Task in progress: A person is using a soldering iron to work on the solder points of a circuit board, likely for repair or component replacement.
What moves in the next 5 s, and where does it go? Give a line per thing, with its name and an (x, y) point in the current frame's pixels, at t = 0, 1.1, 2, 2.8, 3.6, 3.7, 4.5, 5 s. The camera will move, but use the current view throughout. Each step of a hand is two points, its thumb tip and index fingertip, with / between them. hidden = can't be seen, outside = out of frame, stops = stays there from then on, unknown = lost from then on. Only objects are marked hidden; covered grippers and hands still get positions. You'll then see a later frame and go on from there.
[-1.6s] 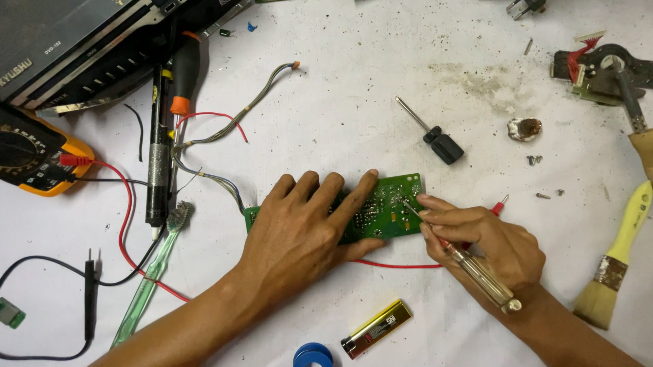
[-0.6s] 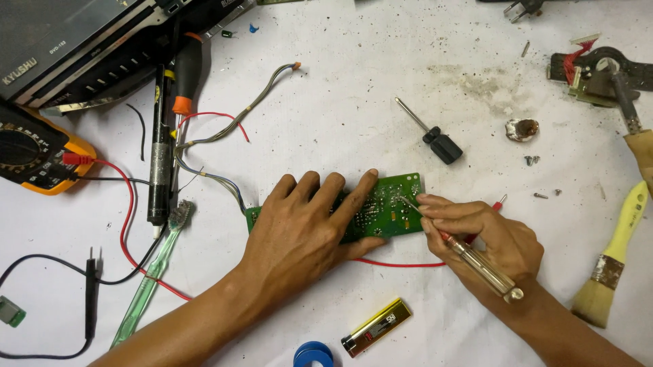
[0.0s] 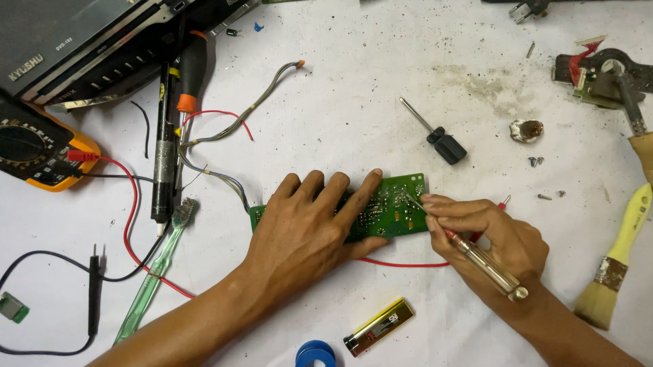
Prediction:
green circuit board: (340, 213) (341, 213) (328, 206) (325, 201) stops
clear-handled tester screwdriver: (472, 251) (474, 251) (492, 241) (464, 253) (460, 252) (460, 252) (471, 239) (468, 230)
left hand: (388, 238)/(378, 171) (389, 238)/(379, 171) (372, 234)/(374, 169) (368, 232)/(373, 168) stops
right hand: (426, 228)/(443, 223) (428, 214)/(445, 223) (444, 230)/(456, 224) (416, 222)/(432, 231) (415, 223)/(431, 228) (414, 227)/(429, 227) (423, 225)/(436, 222) (427, 222)/(439, 217)

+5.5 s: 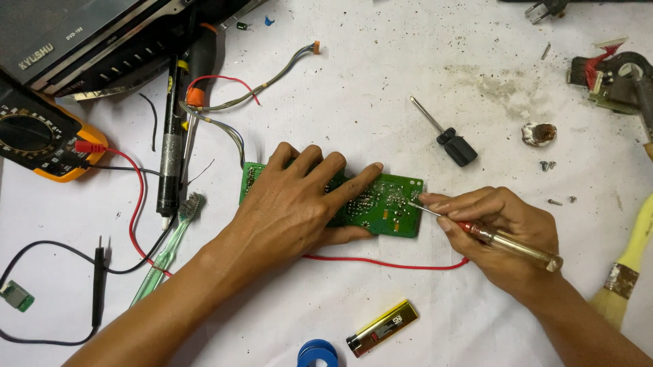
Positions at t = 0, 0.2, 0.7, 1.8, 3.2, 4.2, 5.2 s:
clear-handled tester screwdriver: (488, 236) (486, 238) (480, 244) (480, 242) (483, 243) (480, 260) (463, 257)
right hand: (442, 226)/(454, 220) (440, 227)/(452, 223) (434, 231)/(447, 229) (433, 227)/(449, 228) (435, 229)/(450, 227) (433, 230)/(447, 236) (421, 222)/(439, 229)

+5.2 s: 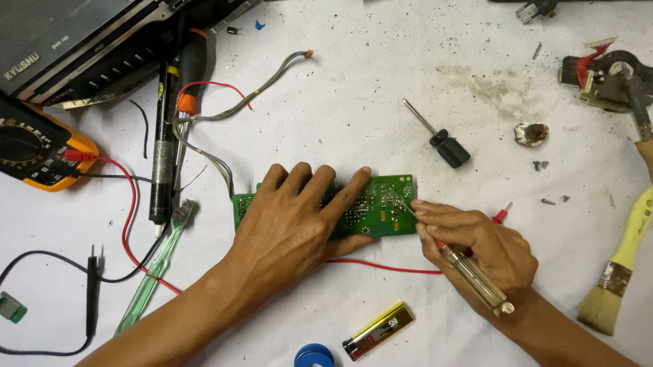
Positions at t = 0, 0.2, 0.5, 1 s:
clear-handled tester screwdriver: (457, 260) (461, 259) (476, 254) (480, 241)
right hand: (415, 225)/(433, 232) (420, 222)/(434, 234) (429, 229)/(441, 228) (431, 229)/(445, 227)

